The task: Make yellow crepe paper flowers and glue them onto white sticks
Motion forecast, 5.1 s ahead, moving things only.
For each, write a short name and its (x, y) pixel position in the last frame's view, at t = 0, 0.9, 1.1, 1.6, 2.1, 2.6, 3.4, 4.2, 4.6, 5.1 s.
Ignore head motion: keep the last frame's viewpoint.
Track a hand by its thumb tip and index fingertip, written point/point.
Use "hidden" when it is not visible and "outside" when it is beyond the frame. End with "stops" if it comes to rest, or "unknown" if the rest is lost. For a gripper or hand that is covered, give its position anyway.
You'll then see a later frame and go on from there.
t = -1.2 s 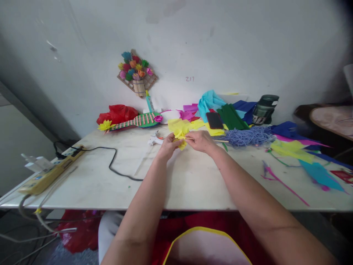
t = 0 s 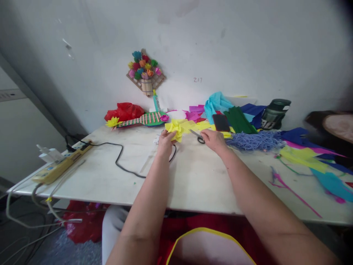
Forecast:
yellow crepe paper flower: (174, 130) (150, 123) (142, 123) (153, 124) (171, 135) stops
white hot glue gun: (157, 140) (156, 140) (155, 138) (188, 126) (199, 127) (189, 132) (186, 135) stops
left hand: (176, 132)/(174, 128) (150, 127)/(148, 122) (142, 127)/(140, 122) (155, 130)/(153, 125) (172, 140)/(170, 134) stops
right hand: (202, 135)/(200, 135) (166, 145)/(164, 139) (162, 142)/(162, 136) (188, 133)/(191, 133) (197, 138)/(199, 140) (191, 142)/(194, 143) (190, 144)/(189, 141) stops

